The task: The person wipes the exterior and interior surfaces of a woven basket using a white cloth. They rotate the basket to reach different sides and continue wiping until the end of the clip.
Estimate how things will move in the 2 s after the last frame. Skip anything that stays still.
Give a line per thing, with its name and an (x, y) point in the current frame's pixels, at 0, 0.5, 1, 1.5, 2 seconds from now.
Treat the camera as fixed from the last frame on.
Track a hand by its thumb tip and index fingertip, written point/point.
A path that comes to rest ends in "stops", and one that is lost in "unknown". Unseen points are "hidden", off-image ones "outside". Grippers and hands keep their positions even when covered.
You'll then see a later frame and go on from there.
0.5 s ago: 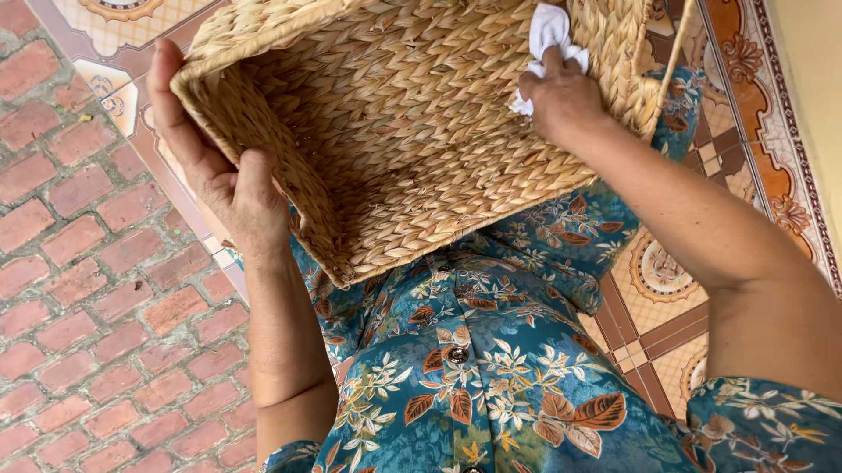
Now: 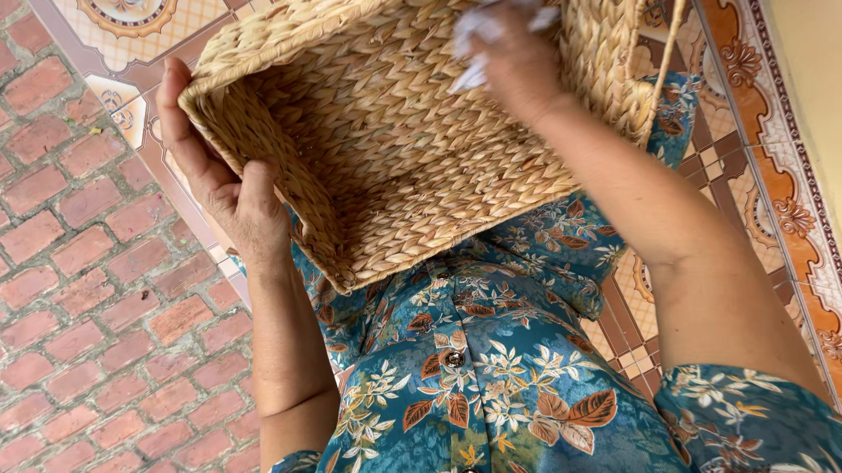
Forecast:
rectangular woven basket: (414, 118) (426, 108) (408, 110) (436, 99) (526, 130)
white cloth: (484, 37) (372, 48) (437, 86) (640, 109) (722, 161)
left hand: (263, 163)/(183, 95) (267, 158)/(192, 89) (257, 154)/(167, 75) (271, 142)/(189, 44) (369, 132)/(323, 46)
right hand: (474, 61)/(464, 47) (358, 56)/(341, 37) (442, 127)/(418, 105) (618, 110)/(637, 85) (708, 150)/(719, 138)

